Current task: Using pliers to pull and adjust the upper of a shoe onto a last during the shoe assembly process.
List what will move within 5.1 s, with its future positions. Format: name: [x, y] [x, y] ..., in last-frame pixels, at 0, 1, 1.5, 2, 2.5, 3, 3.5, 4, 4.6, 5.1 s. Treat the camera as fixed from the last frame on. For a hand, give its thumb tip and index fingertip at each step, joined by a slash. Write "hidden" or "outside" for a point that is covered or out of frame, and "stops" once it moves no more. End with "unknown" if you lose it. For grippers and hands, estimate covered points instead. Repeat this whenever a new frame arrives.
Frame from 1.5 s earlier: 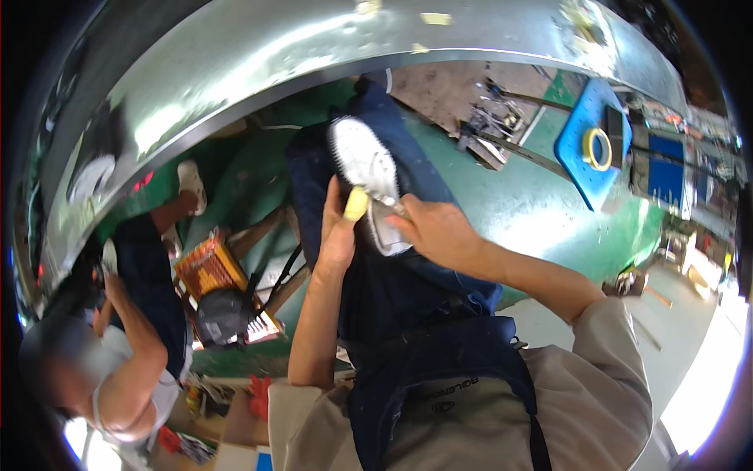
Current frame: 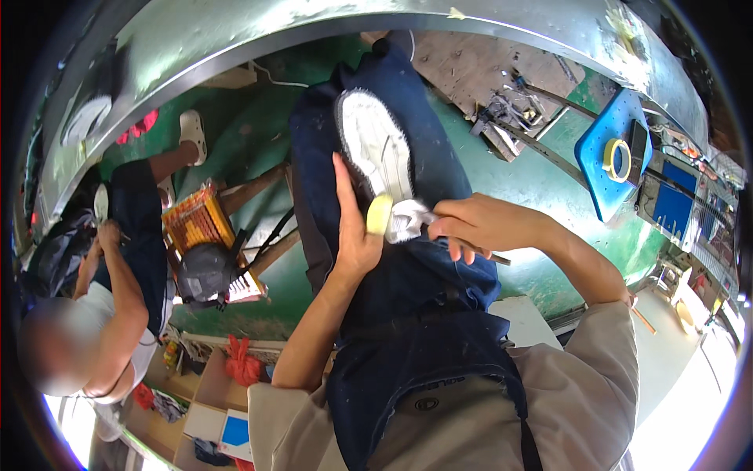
metal lasting pliers: [438, 224] [391, 155] [425, 164] [463, 154] [467, 94] outside stops
black ankle boot on a last: [379, 165] [379, 164] [372, 157] [343, 173] [360, 166] [349, 150] [341, 131] outside hidden hidden
left hand: [384, 203]/[335, 157] [345, 143]/[365, 121] [362, 144]/[335, 118] [274, 145]/[347, 121] [310, 151]/[378, 143] [302, 133]/[349, 132] [284, 131]/[347, 111] [295, 55]/[312, 24] [219, 39]/[215, 22] [236, 40]/[223, 10]
right hand: [430, 228]/[447, 249] [398, 175]/[418, 176] [419, 166]/[420, 176] [462, 149]/[447, 158] [467, 95]/[453, 101] [474, 45]/[469, 24] [397, 246]/[402, 166] [581, 33]/[568, 37] unknown

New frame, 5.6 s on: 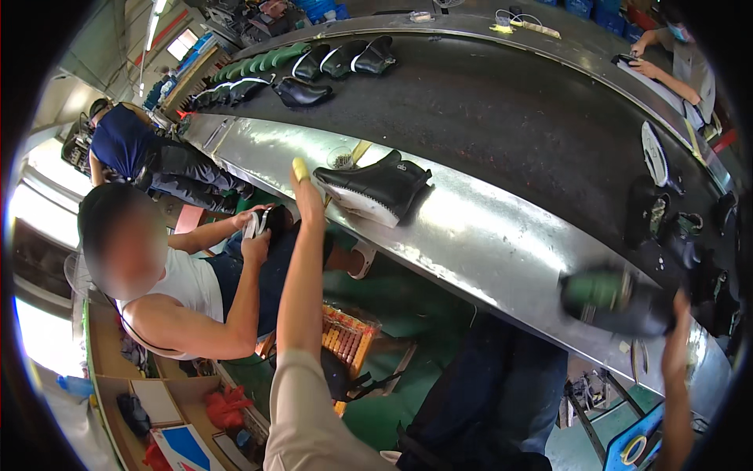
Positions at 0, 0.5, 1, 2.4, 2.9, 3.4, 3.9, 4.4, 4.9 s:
metal lasting pliers: [637, 351] [637, 351] [637, 351] [549, 384] [521, 429] [516, 413] [531, 416] [520, 455] [556, 420]
black ankle boot on a last: [615, 303] [553, 441] [542, 452] [499, 413] [500, 416] [498, 419] [501, 417] [525, 435] [512, 402]
black ankle boot on a last: [376, 188] [401, 192] [489, 235] [511, 279] stops
left hand: [300, 170]/[298, 164] [333, 189]/[343, 189] [415, 214]/[427, 215] [507, 388]/[520, 359] [504, 390]/[516, 367] [499, 394]/[518, 375] [504, 392]/[524, 376] [541, 432]/[547, 424] [496, 376]/[510, 377]
right hand: [682, 307]/[673, 293] [602, 432]/[605, 420] [583, 449]/[591, 431] [527, 399]/[543, 388] [518, 427]/[507, 422] [508, 424]/[516, 422] [517, 434]/[524, 433] [537, 438]/[511, 455] [546, 426]/[540, 420]

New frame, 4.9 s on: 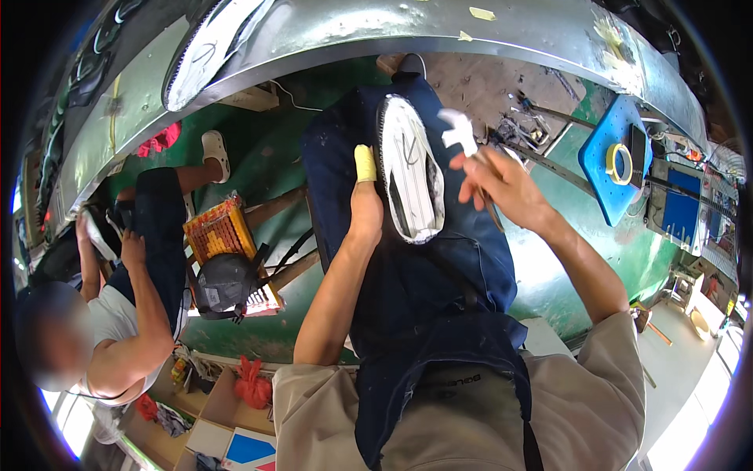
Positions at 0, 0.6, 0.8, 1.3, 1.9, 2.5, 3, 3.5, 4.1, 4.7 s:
metal lasting pliers: [473, 155] [428, 178] [432, 186] [418, 199] [411, 165] [433, 210] [415, 203] [430, 171] [420, 137] [418, 164]
black ankle boot on a last: [411, 171] [414, 170] [420, 173] [394, 173] [405, 171] [397, 171] [405, 170] [406, 174] [408, 180] [421, 178]
left hand: [364, 155]/[390, 149] [375, 161]/[383, 140] [381, 170]/[382, 138] [382, 187]/[362, 158] [406, 185]/[369, 153] [384, 193]/[356, 152] [432, 222]/[365, 162] [365, 159]/[371, 136] [421, 171]/[388, 140] [307, 181]/[371, 145]
right hand: [463, 168]/[455, 167] [431, 200]/[443, 201] [445, 203]/[461, 190] [415, 212]/[431, 207] [414, 185]/[432, 173] [439, 224]/[460, 221] [429, 214]/[444, 201] [434, 172]/[443, 190] [432, 149]/[439, 143] [485, 172]/[477, 176]

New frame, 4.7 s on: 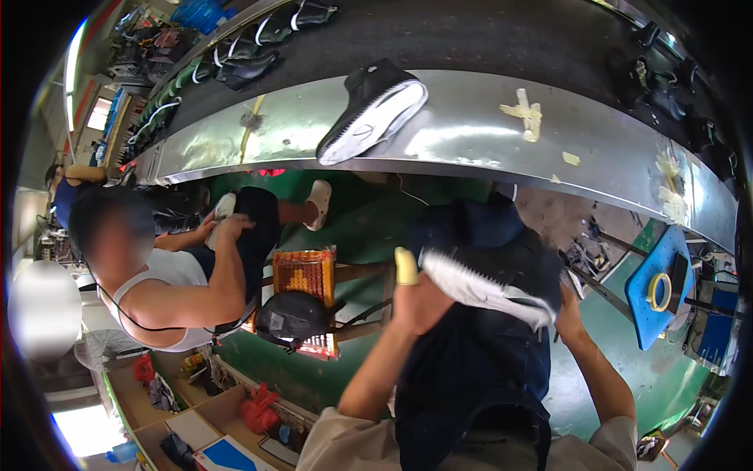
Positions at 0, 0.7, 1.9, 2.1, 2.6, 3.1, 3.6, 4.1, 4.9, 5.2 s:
metal lasting pliers: [493, 268] [486, 289] [500, 300] [504, 292] [477, 304] [474, 277] [485, 319] [482, 297] [586, 155] [608, 111]
black ankle boot on a last: [492, 280] [477, 266] [466, 281] [486, 300] [464, 295] [464, 303] [466, 298] [474, 301] [540, 296] [580, 67]
black ankle boot on a last: [373, 114] [373, 114] [373, 114] [373, 114] [373, 114] [373, 114] [373, 114] [373, 114] [371, 102] [369, 132]
left hand: [406, 259]/[461, 244] [473, 312]/[451, 262] [453, 311]/[447, 279] [464, 334]/[460, 284] [454, 291]/[447, 249] [457, 293]/[448, 251] [462, 287]/[452, 247] [473, 314]/[457, 258] [344, 143]/[326, 100] [373, 167]/[345, 136]
right hand: [544, 284]/[537, 286] [507, 295]/[509, 288] [500, 320]/[510, 311] [512, 313]/[525, 304] [473, 317]/[485, 317] [478, 290]/[491, 285] [487, 337]/[498, 332] [488, 310]/[502, 302] [591, 281]/[568, 272] [596, 71]/[601, 84]

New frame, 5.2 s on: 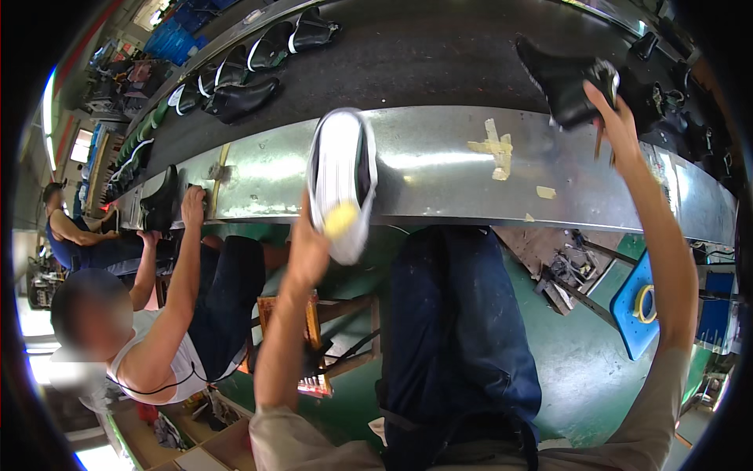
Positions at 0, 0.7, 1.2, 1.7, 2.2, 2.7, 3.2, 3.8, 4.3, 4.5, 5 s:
metal lasting pliers: [600, 132] [531, 289] [490, 338] [479, 341] [473, 329] [475, 302] [481, 314] [481, 358] [455, 360] [462, 362] [475, 368]
black ankle boot on a last: [342, 183] [458, 328] [457, 341] [450, 342] [453, 345] [452, 340] [453, 334] [472, 336] [457, 333] [461, 330] [465, 329]
left hand: [350, 218]/[320, 183] [458, 345]/[435, 304] [447, 313]/[452, 284] [436, 318]/[446, 287] [445, 315]/[454, 286] [434, 320]/[451, 282] [429, 328]/[429, 304] [433, 327]/[443, 311] [428, 337]/[453, 331] [441, 327]/[461, 328] [456, 336]/[457, 325]
right hand: [588, 90]/[592, 101] [524, 295]/[515, 293] [483, 339]/[470, 344] [466, 343]/[474, 348] [467, 348]/[480, 341] [473, 325]/[481, 321] [482, 328]/[492, 330] [500, 374]/[501, 366] [459, 375]/[474, 369] [457, 373]/[468, 370] [477, 382]/[496, 371]

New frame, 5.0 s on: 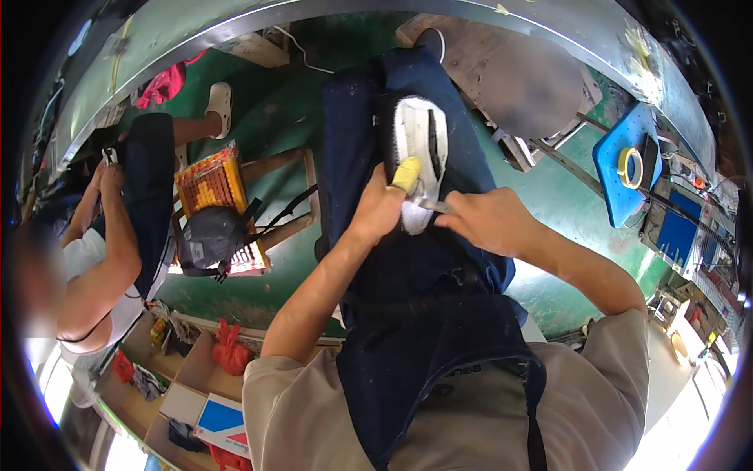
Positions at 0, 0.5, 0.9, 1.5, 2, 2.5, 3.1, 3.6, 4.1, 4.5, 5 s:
metal lasting pliers: [435, 206] [422, 174] [424, 135] [413, 143] [400, 124] [465, 129] [460, 143] [471, 114] [472, 97] [445, 136] [444, 138]
black ankle boot on a last: [415, 162] [421, 160] [409, 164] [393, 165] [396, 160] [382, 216] [420, 136] [435, 140] [439, 147] [435, 139] [427, 137]
left hand: [405, 168]/[405, 160] [404, 204]/[375, 147] [370, 159]/[375, 118] [372, 161]/[361, 111] [397, 154]/[366, 106] [348, 266]/[345, 214] [379, 84]/[413, 94] [403, 118]/[411, 102] [406, 122]/[412, 100] [402, 114]/[406, 93] [402, 133]/[393, 100]
right hand: [439, 222]/[461, 211] [436, 186]/[450, 175] [431, 154]/[447, 145] [410, 165]/[422, 166] [405, 137]/[421, 131] [456, 130]/[457, 142] [456, 157]/[447, 151] [461, 125]/[453, 131] [464, 122]/[472, 126] [449, 164]/[456, 158] [482, 152]/[481, 143]

